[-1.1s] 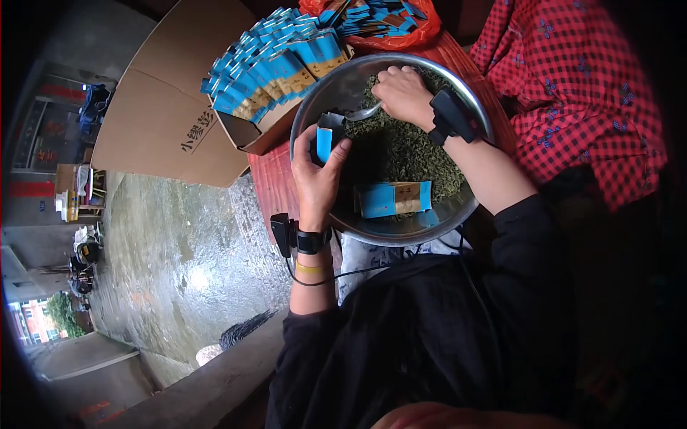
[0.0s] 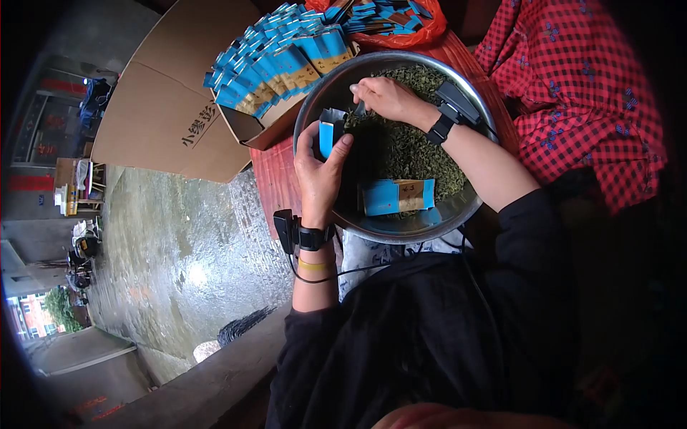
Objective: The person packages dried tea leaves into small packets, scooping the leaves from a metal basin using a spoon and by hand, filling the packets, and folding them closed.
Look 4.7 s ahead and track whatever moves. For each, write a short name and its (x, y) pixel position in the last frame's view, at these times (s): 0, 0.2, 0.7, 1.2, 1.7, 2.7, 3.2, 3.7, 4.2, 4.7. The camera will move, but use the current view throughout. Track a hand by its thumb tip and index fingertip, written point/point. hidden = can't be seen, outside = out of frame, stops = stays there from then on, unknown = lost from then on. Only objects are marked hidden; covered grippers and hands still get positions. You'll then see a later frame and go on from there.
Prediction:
clear plastic spoon: (360, 109) (365, 106) (348, 108) (370, 101) (373, 80) (368, 110) (360, 111) (350, 113) (370, 111) (370, 111)
left hand: (349, 138)/(326, 126) (351, 138)/(327, 125) (360, 141)/(328, 124) (357, 140)/(327, 123) (357, 139)/(327, 125) (356, 140)/(326, 125) (358, 140)/(328, 124) (359, 140)/(333, 124) (342, 134)/(339, 124) (346, 128)/(347, 117)
right hand: (353, 88)/(362, 99) (354, 77)/(363, 95) (352, 78)/(356, 88) (363, 84)/(375, 83) (377, 47)/(375, 65) (359, 78)/(367, 95) (344, 111)/(348, 104) (353, 99)/(355, 94) (357, 124)/(343, 116) (532, 357)/(522, 394)

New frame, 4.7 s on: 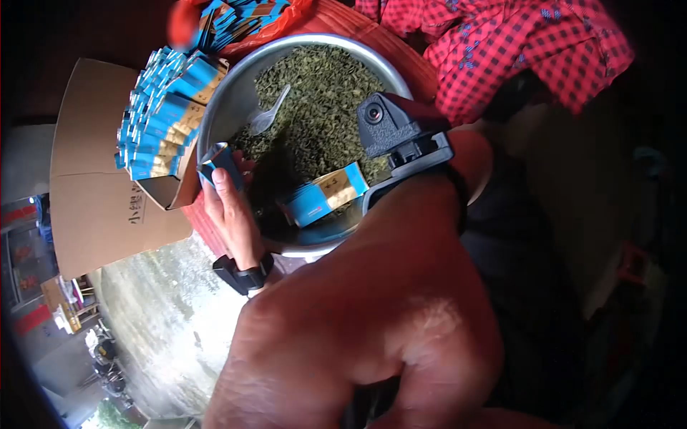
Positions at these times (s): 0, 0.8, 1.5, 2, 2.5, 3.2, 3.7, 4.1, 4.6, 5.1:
blue and gold tea packet: (222, 168) (220, 170) (227, 182) (239, 159) (232, 164) (226, 187) (234, 192) (225, 170) (213, 182) (231, 176)
left hand: (223, 169)/(228, 150) (212, 171)/(223, 152) (245, 171)/(229, 160) (250, 173)/(260, 172) (238, 180)/(255, 168) (208, 181)/(222, 170) (208, 182)/(227, 173) (207, 181)/(209, 177) (197, 189)/(204, 175) (216, 179)/(224, 180)
right hand: outside (284, 403)/(285, 426) (238, 164)/(224, 164) (245, 166)/(236, 153) (238, 165)/(238, 149) (221, 173)/(219, 163) (216, 176)/(227, 169) (214, 159)/(225, 153) (210, 163)/(200, 142) (216, 162)/(228, 149)

